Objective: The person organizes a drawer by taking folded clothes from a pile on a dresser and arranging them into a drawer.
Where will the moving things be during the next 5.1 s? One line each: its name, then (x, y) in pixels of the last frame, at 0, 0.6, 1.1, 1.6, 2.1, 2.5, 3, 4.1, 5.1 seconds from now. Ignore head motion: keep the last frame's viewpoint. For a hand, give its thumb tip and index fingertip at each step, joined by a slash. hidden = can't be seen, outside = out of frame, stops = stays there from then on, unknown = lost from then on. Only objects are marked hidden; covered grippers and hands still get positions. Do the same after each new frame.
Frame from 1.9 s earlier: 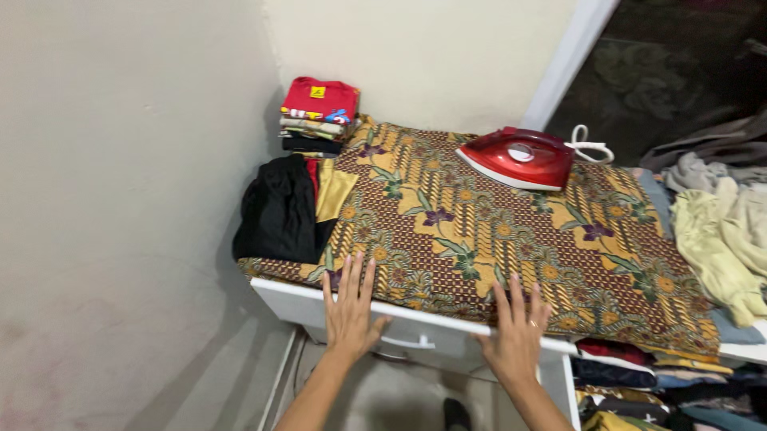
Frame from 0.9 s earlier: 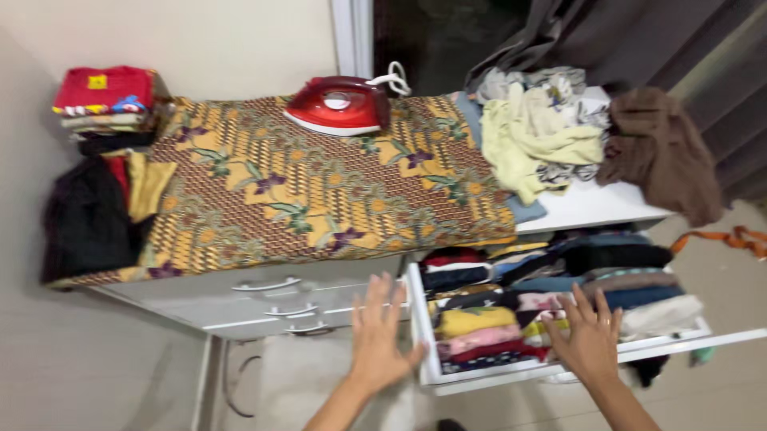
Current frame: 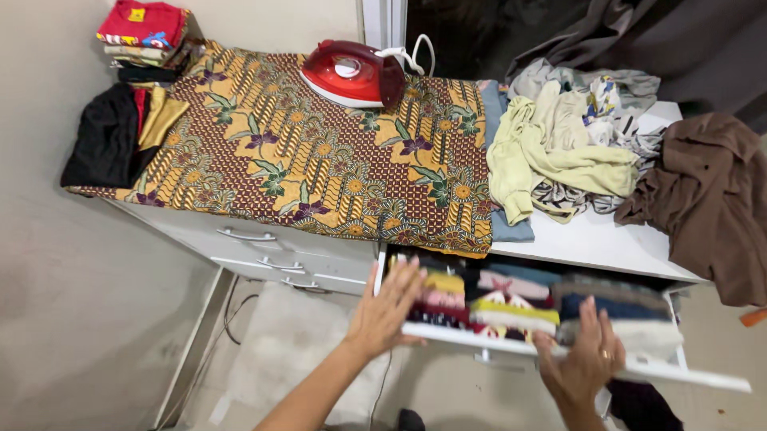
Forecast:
white drawer of neatly folded clothes: (521, 345) (506, 276) stops
white drawer of jumbled children's clothes: hidden (480, 296) (479, 312) (483, 325) (493, 392) stops
bundle of pale blue and red clothes: hidden hidden hidden (509, 309) (509, 309) (509, 309) (499, 307) (494, 326) (489, 336)
left hand: (422, 345)/(420, 268) (410, 235)/(416, 210) (422, 295)/(427, 277) (418, 322)/(423, 300) (449, 332)/(452, 303) (464, 305)/(439, 279) (451, 302)/(448, 286) (448, 383)/(440, 359) (468, 352)/(465, 304)
right hand: (540, 336)/(587, 306) (539, 272)/(574, 243) (477, 331)/(485, 305) (471, 348)/(474, 330) (467, 416)/(469, 390) (490, 389)/(500, 376) (482, 306)/(505, 303) (486, 339)/(514, 335) (480, 376)/(482, 362)

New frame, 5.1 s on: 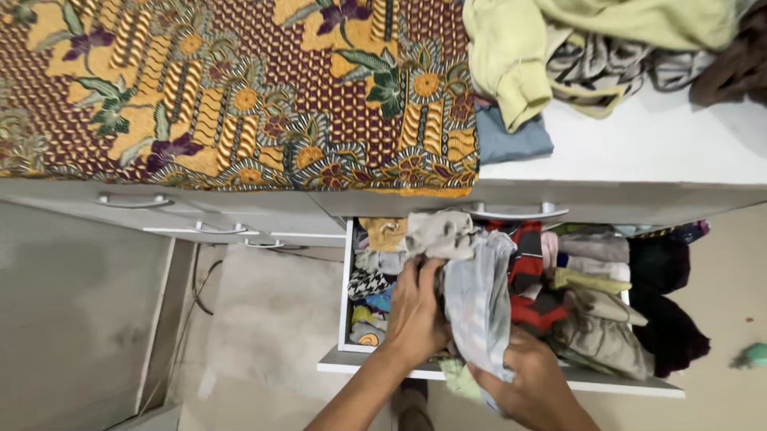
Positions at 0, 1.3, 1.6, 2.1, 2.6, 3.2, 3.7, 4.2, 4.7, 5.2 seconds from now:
bundle of pale blue and red clothes: (485, 299) outside outside (531, 13) stops
bundle of white, yellow and taupe clothes: (425, 239) (425, 239) (425, 239) (425, 239) (450, 245) (464, 280) (452, 291) (474, 306) outside outside
left hand: (455, 331)/(443, 262) outside (458, 82)/(472, 4) (410, 298)/(393, 253) (441, 272)/(437, 252) (474, 299)/(439, 286) (437, 305)/(437, 279) (454, 358)/(473, 305) unknown
right hand: (474, 369)/(477, 346) outside (634, 56)/outside (469, 288)/(512, 238) (455, 263)/(470, 253) (464, 337)/(462, 332) (503, 261)/(509, 255) (529, 259)/(492, 266) unknown

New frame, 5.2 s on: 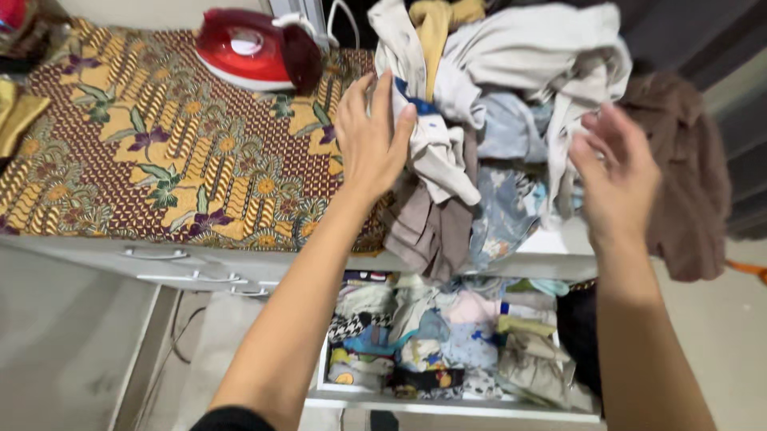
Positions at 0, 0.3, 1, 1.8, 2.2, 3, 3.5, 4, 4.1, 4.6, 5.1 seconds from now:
bundle of white, yellow and taupe clothes: (449, 108) (401, 167) stops
bundle of cream clothes with teal trim: (470, 291) (470, 291) (454, 288) (538, 261) (645, 41) (548, 152) stops
bundle of mint and green clothes: hidden hidden hidden hidden (485, 309) (485, 309) (491, 301) (477, 303) (455, 327) (450, 313) (468, 323)
left hand: (412, 115)/(388, 77) (396, 294)/(394, 291) (421, 302)/(424, 276) (519, 319)/(518, 282) (573, 107)/outside (405, 333)/(405, 304) (417, 344)/(414, 312) (422, 338)/(412, 313) (419, 344)/(412, 312) (418, 341)/(410, 317) (438, 347)/(422, 306)
right hand: (573, 147)/(600, 116) (507, 314)/(510, 308) (474, 308)/(475, 306) (551, 307)/(572, 255) (733, 27)/outside (489, 309)/(498, 278) (489, 275)/(512, 257) (472, 336)/(477, 327) (470, 363)/(475, 351) (455, 289)/(468, 270) (492, 339)/(481, 320)

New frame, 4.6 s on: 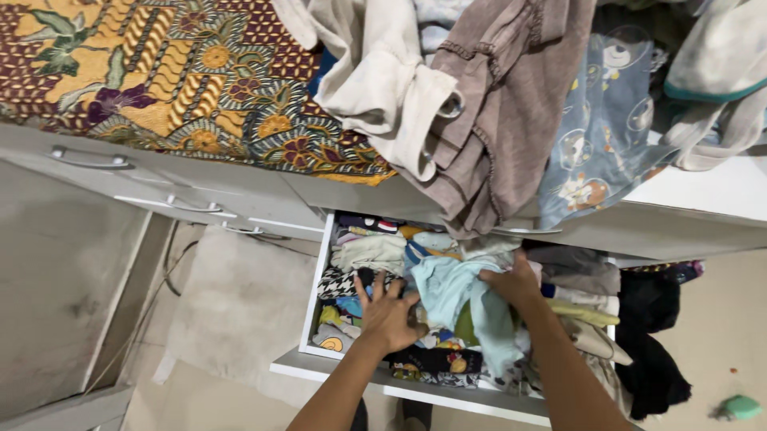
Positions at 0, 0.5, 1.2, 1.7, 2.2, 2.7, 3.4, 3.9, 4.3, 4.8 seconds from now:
bundle of white, yellow and taupe clothes: (443, 78) (443, 78) (443, 78) (443, 78) (443, 78) (443, 78) (443, 78) (446, 58) (448, 97) (448, 97)
bundle of mint and green clothes: (470, 299) (500, 328) outside outside outside outside outside outside outside hidden
slate blue printed garment: (422, 254) (422, 254) (422, 254) (422, 254) (422, 254) (459, 299) hidden outside (596, 5) (596, 5)
black and white houndstooth garment: (348, 283) (348, 283) (348, 283) (348, 283) (348, 283) (348, 283) (348, 283) (348, 283) (348, 283) (364, 285)
left hand: (423, 334)/(418, 300) (453, 361)/(439, 297) (504, 109)/outside (381, 288)/(383, 285) (377, 308)/(375, 285) (368, 322)/(377, 286) (453, 156)/outside (457, 119)/outside (317, 209)/(284, 202) (337, 299)/(348, 279)
right hand: (483, 272)/(504, 249) (533, 360)/(521, 330) outside (559, 337)/(535, 313) (432, 314)/(439, 278) (510, 293)/(501, 293) unknown

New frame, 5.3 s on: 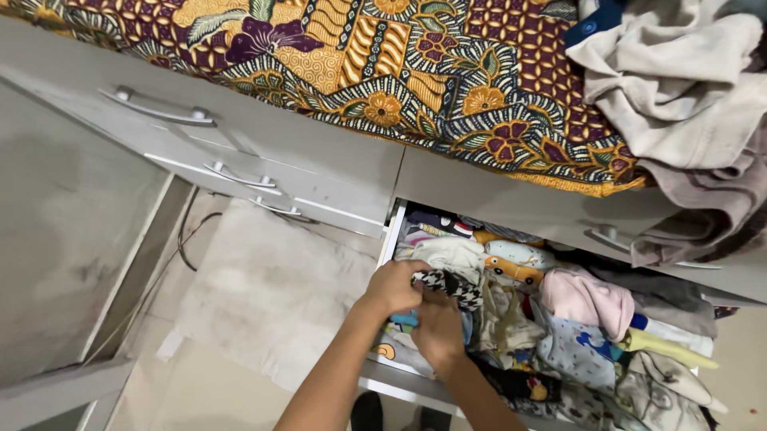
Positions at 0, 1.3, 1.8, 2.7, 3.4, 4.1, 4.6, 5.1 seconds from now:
folded pale green cloth: (446, 255) (470, 250) (428, 275) (454, 269) (528, 290) (415, 343) (434, 366) (464, 323)
light grey printed garment: (401, 351) (401, 351) (401, 351) (401, 351) (401, 351) (401, 351) (401, 351) (400, 325)
black and white houndstooth garment: (446, 286) (440, 297) (425, 294) (397, 288) (449, 273) (448, 267) (430, 266) (430, 266)
left hand: (418, 287)/(428, 272) (430, 364)/(432, 293) (439, 358)/(432, 303) (433, 336)/(450, 290) (425, 335)/(446, 264) (416, 309)/(451, 276) (406, 340)/(413, 313) (383, 331)/(381, 314)
right hand: (423, 322)/(412, 296) (492, 257)/(485, 253) (440, 322)/(444, 261) (475, 298)/(465, 266) (543, 306)/(529, 289) (442, 364)/(421, 332) (460, 386)/(437, 355) (467, 335)/(469, 317)

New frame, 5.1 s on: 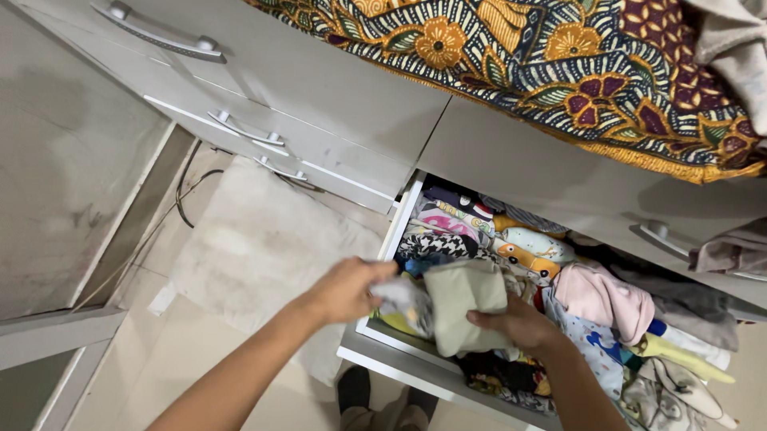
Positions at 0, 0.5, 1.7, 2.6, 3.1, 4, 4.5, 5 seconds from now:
folded pale green cloth: (467, 304) (398, 332) (407, 326) hidden hidden hidden hidden hidden
light grey printed garment: (401, 299) (440, 205) outside stops
bright blue printed garment: (422, 265) (422, 265) (422, 265) (449, 269) (424, 270) (509, 265) (660, 159) outside
left hand: (383, 304)/(384, 286) (387, 237)/(374, 215) (392, 339)/(401, 319) (410, 309)/(419, 277) (414, 340)/(426, 303) (429, 317)/(431, 280) (413, 332)/(414, 278) (417, 334)/(419, 287)
right hand: (470, 317)/(472, 299) (409, 356)/(403, 330) (405, 341)/(398, 318) (430, 315)/(422, 279) (443, 290)/(447, 266) (503, 276)/(516, 272) outside (532, 296)/(504, 273)

